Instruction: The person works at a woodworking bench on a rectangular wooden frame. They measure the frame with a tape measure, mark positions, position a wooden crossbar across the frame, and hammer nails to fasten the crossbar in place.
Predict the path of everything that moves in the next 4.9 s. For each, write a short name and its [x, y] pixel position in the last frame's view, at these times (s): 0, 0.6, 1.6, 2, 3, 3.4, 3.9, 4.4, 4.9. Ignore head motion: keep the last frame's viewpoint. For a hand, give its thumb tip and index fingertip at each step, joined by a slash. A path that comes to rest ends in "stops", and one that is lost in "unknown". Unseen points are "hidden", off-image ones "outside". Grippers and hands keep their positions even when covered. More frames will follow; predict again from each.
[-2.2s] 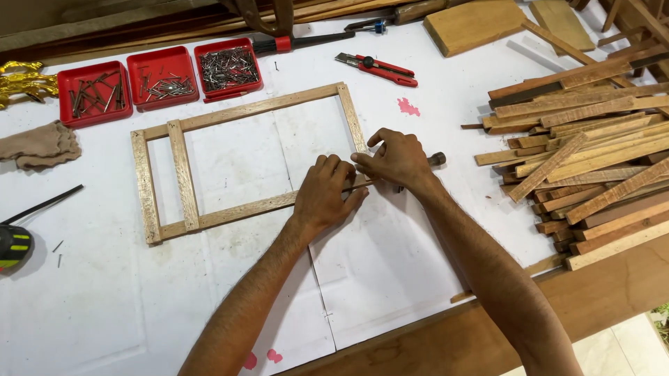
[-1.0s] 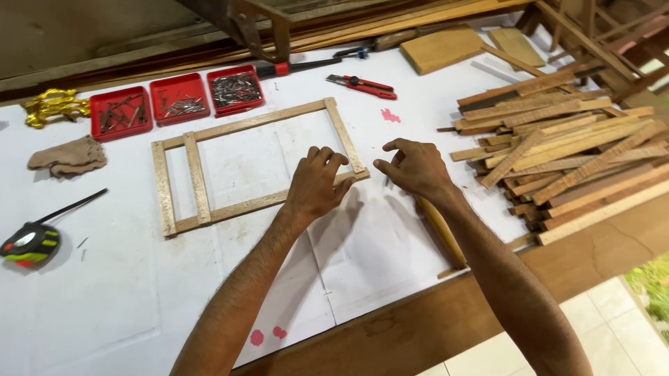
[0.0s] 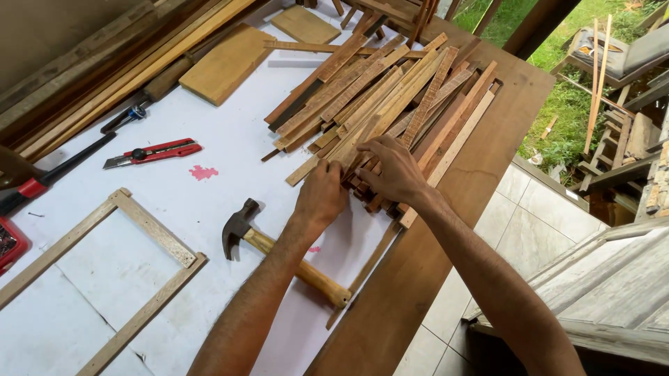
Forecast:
rectangular wooden frame: [68, 303] [68, 303] [68, 303] [68, 303] [68, 303] [68, 303] [68, 303] [102, 297] [98, 328]
short wooden slat: [360, 148] [369, 138] [306, 153] [376, 130] [380, 146] stops
left hand: [340, 189]/[336, 173] [323, 177]/[327, 171] [239, 193]/[247, 212] [347, 163]/[342, 165] [235, 230]/[228, 220] [62, 324]/[51, 319] outside outside outside
right hand: [360, 174]/[360, 147] [391, 109]/[381, 117] [330, 131]/[318, 128] [375, 129]/[393, 122] [260, 204]/[269, 171] [139, 317]/[143, 297] [108, 256]/[115, 234] [183, 233]/[181, 206] [170, 274]/[177, 240]

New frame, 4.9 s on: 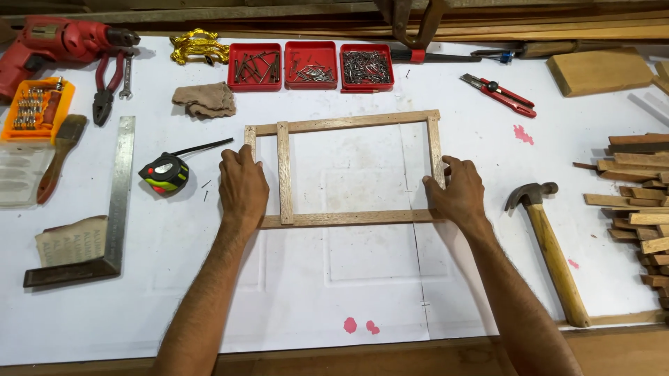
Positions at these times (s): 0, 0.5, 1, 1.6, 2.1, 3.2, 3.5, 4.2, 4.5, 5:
rectangular wooden frame: [345, 170] [319, 182] [330, 178] [330, 178] [330, 178] [330, 178] [330, 178] [331, 173] [332, 172] [331, 178]
small metal nail: [205, 195] hidden hidden hidden hidden [418, 170] [452, 160] [469, 142] stops
left hand: [261, 167]/[248, 150] [212, 175]/[205, 168] [192, 200]/[183, 200] [198, 199]/[187, 200] [203, 204]/[188, 204] [428, 178]/[411, 165] [426, 159]/[420, 146] [381, 128]/[378, 107] stops
right hand: [426, 180]/[446, 162] [381, 179]/[401, 152] [236, 197]/[239, 177] [261, 195]/[263, 178] [241, 207]/[244, 190] [427, 169]/[422, 171] [457, 161]/[459, 165] [409, 162]/[424, 147] [414, 161]/[429, 145] [443, 228]/[440, 209]

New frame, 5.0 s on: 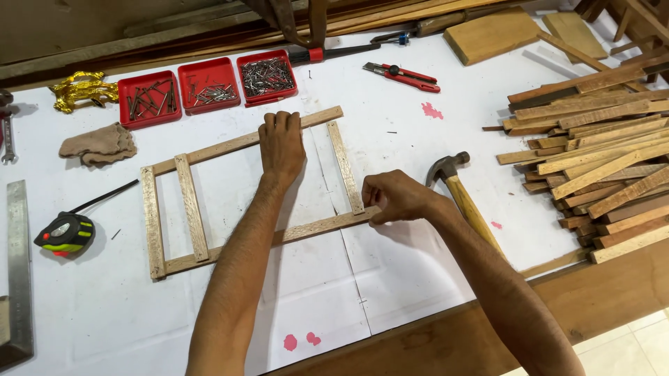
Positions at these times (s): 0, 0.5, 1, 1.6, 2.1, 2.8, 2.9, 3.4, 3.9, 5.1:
small metal nail: [392, 132] [392, 132] [392, 132] [392, 132] [392, 132] [392, 132] [392, 132] [387, 126] [381, 126] [234, 180]
left hand: [299, 128]/[297, 115] [298, 130]/[300, 121] [302, 135]/[301, 124] [301, 137]/[301, 126] [300, 138]/[299, 128] [301, 139]/[299, 128] [300, 139]/[299, 127] [318, 135]/[316, 119] [321, 136]/[319, 120] [214, 185]/[214, 179]
right hand: [376, 223]/[370, 204] [362, 212]/[367, 191] [340, 178]/[355, 158] [348, 179]/[360, 159] [351, 179]/[362, 158] [350, 180]/[360, 160] [348, 180]/[361, 161] [392, 131]/[392, 128] [388, 129]/[391, 131] [253, 181]/[264, 184]

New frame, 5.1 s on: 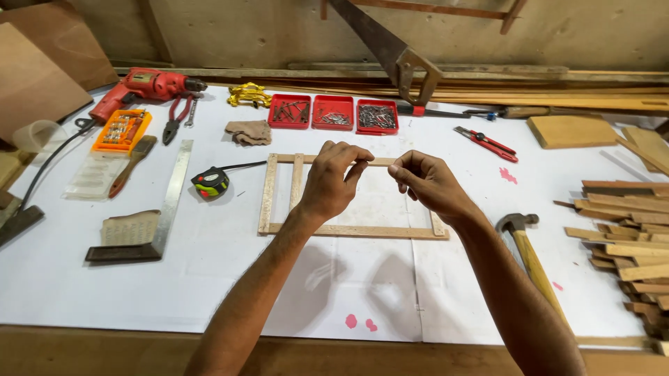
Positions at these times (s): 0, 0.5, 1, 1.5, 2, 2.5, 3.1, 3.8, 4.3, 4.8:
small metal nail: [378, 164] [484, 184] [503, 190] [426, 163] stops
claw hammer with wooden handle: [535, 272] [535, 272] [531, 266] [484, 212] [456, 201] [455, 203] [453, 203] [465, 192] stops
left hand: [365, 163]/[369, 158] [480, 185]/[480, 182] [496, 189]/[495, 187] [425, 157]/[420, 157] [422, 159]/[420, 159] [424, 157]/[423, 156] [424, 160]/[424, 160] stops
right hand: [392, 168]/[394, 175] [503, 204]/[514, 206] [518, 258]/[525, 251] [460, 193]/[473, 196] [432, 188]/[445, 187] [430, 189]/[444, 188] [427, 190]/[443, 188] [450, 170]/[449, 169] [456, 169]/[456, 157] [455, 168]/[458, 154]

